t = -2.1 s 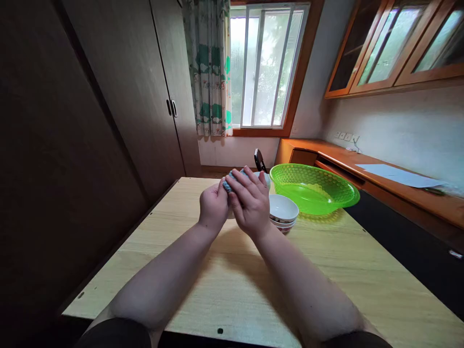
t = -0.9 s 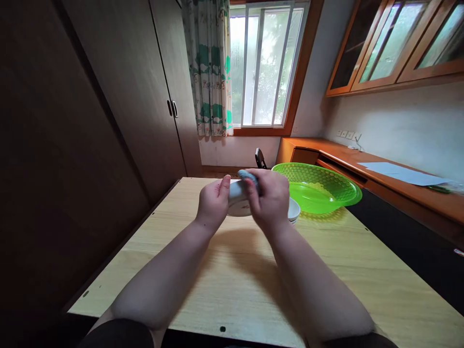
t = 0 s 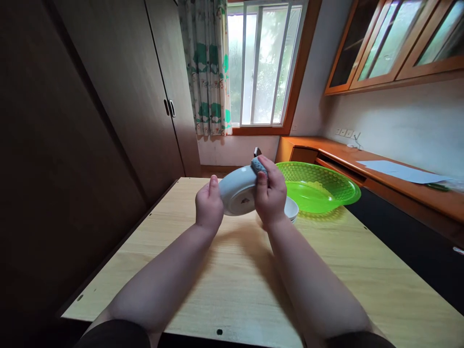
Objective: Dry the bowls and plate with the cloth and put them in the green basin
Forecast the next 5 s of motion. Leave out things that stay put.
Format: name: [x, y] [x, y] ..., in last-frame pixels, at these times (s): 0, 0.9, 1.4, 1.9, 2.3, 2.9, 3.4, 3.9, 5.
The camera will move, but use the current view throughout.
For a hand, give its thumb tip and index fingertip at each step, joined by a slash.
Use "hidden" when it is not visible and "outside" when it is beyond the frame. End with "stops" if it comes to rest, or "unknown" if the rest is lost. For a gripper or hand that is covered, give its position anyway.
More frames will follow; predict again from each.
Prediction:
pale blue plate: [241, 190] [237, 196] [244, 194] [248, 190] [246, 198] [240, 190] [237, 199] [238, 181] [235, 197]
blue dish cloth: [259, 167] [230, 180] [229, 183] [276, 166] [263, 177] [263, 167] [236, 179] [272, 166] [244, 173]
left hand: [215, 176]/[225, 189] [224, 177]/[224, 196] [221, 179]/[228, 195] [213, 182]/[215, 204] [228, 180]/[231, 199] [210, 175]/[215, 194] [221, 182]/[227, 201] [198, 173]/[209, 183] [219, 176]/[227, 194]
right hand: [261, 174]/[258, 158] [230, 189]/[229, 173] [233, 194]/[229, 172] [286, 165]/[271, 162] [258, 171]/[257, 179] [263, 172]/[260, 155] [239, 190]/[234, 174] [281, 162]/[269, 156] [244, 182]/[241, 163]

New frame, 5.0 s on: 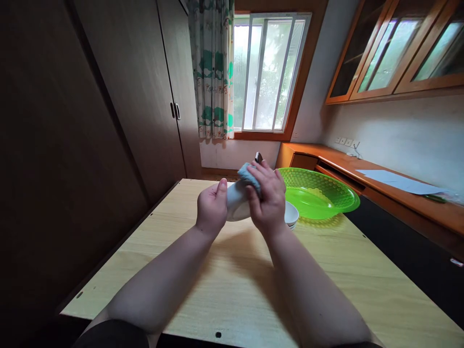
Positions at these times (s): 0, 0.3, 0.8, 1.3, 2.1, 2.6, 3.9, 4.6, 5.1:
pale blue plate: [239, 200] [244, 195] [246, 191] [257, 196] [236, 203] [246, 197] [246, 200] [244, 191] [237, 202]
blue dish cloth: [249, 177] [266, 171] [278, 171] [292, 175] [233, 181] [234, 185] [273, 185] [284, 170] [254, 187]
left hand: [225, 179]/[231, 196] [222, 180]/[226, 201] [215, 183]/[218, 204] [227, 184]/[221, 205] [225, 179]/[232, 189] [228, 184]/[232, 196] [219, 181]/[212, 204] [211, 169]/[215, 185] [224, 174]/[213, 199]
right hand: [248, 186]/[246, 167] [263, 181]/[263, 161] [277, 179]/[277, 159] [289, 168]/[279, 177] [238, 191]/[236, 171] [237, 199]/[230, 177] [275, 181]/[264, 185] [279, 171]/[276, 165] [251, 189]/[249, 180]

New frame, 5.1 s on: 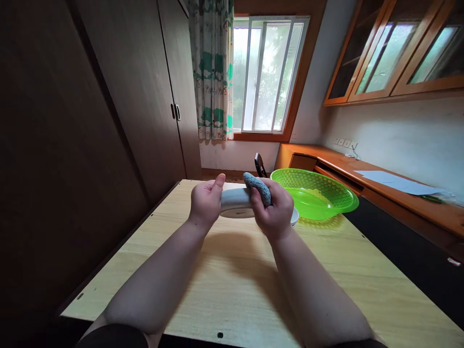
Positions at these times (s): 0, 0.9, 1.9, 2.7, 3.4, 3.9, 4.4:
pale blue plate: [239, 202] [244, 185] [232, 183] [216, 179] [227, 184] [222, 181] [222, 182]
blue dish cloth: [257, 187] [281, 168] [228, 187] [221, 188] [255, 182] [232, 250] [232, 250]
left hand: [225, 174]/[214, 199] [212, 166]/[221, 176] [213, 167]/[224, 166] [200, 164]/[209, 162] [214, 167]/[215, 167] [207, 165]/[209, 164] [206, 168]/[210, 167]
right hand: [252, 190]/[250, 180] [279, 170]/[278, 163] [232, 200]/[220, 182] [227, 199]/[215, 181] [251, 182]/[248, 180] unknown

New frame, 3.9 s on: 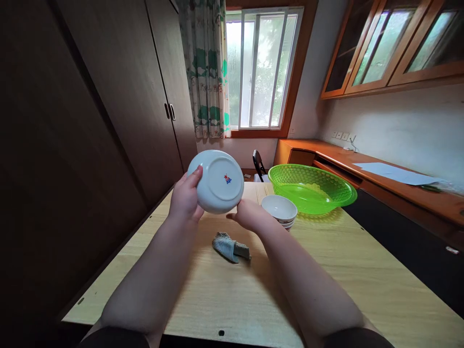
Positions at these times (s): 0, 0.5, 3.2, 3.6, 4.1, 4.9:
pale blue plate: [216, 181] [218, 181] [340, 240] stops
left hand: [201, 165]/[204, 164] [201, 168]/[205, 167] [222, 235]/[225, 231] [225, 236]/[223, 235] [218, 226]/[223, 220] [219, 229]/[219, 217]

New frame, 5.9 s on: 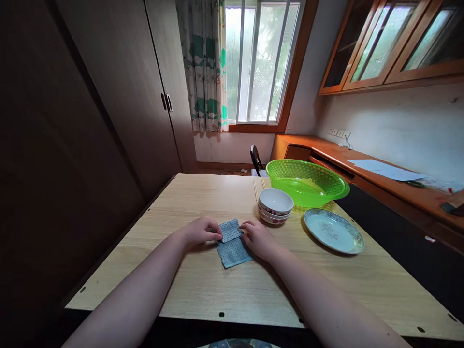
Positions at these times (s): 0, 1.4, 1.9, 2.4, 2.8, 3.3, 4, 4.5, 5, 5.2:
left hand: [222, 238]/[223, 241] [220, 224]/[219, 220] [231, 243]/[237, 237] [230, 226]/[232, 218] [223, 227]/[224, 216] [224, 233]/[225, 235] [220, 222]/[224, 223] [221, 225]/[222, 224] [225, 223]/[226, 221] [226, 219]/[224, 223]
right hand: [242, 234]/[237, 229] [239, 239]/[235, 239] [248, 221]/[245, 218] [240, 229]/[242, 231] [244, 226]/[242, 223] [237, 245]/[237, 237] [241, 239]/[237, 239] [237, 240]/[233, 231] [241, 229]/[239, 231] [243, 228]/[243, 230]

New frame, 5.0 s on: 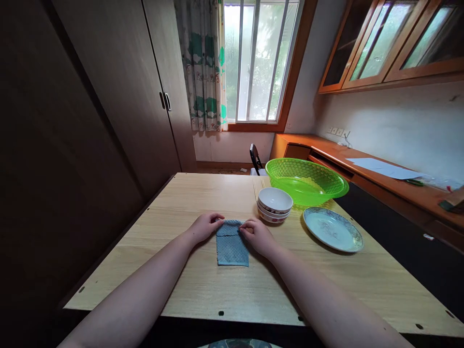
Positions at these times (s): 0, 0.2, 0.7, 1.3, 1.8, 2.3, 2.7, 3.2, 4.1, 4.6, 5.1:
blue dish cloth: [232, 243] [232, 243] [230, 242] [234, 242] [235, 247] [233, 247] [235, 248] [300, 238] [297, 235] [294, 233] [302, 239]
left hand: [224, 222]/[225, 220] [225, 218]/[223, 222] [226, 214]/[224, 220] [221, 228]/[226, 225] [221, 254]/[225, 247] [227, 244]/[229, 230] [231, 239]/[232, 230] [229, 236]/[233, 229] [229, 234]/[231, 229] [228, 235]/[231, 230] [234, 233]/[233, 222]
right hand: [241, 228]/[239, 230] [243, 227]/[242, 229] [238, 228]/[238, 226] [252, 234]/[243, 233] [254, 249]/[246, 252] [241, 242]/[237, 230] [236, 246]/[234, 241] [302, 234]/[303, 232] [283, 244]/[289, 227] [285, 239]/[289, 225] [247, 245]/[247, 231]

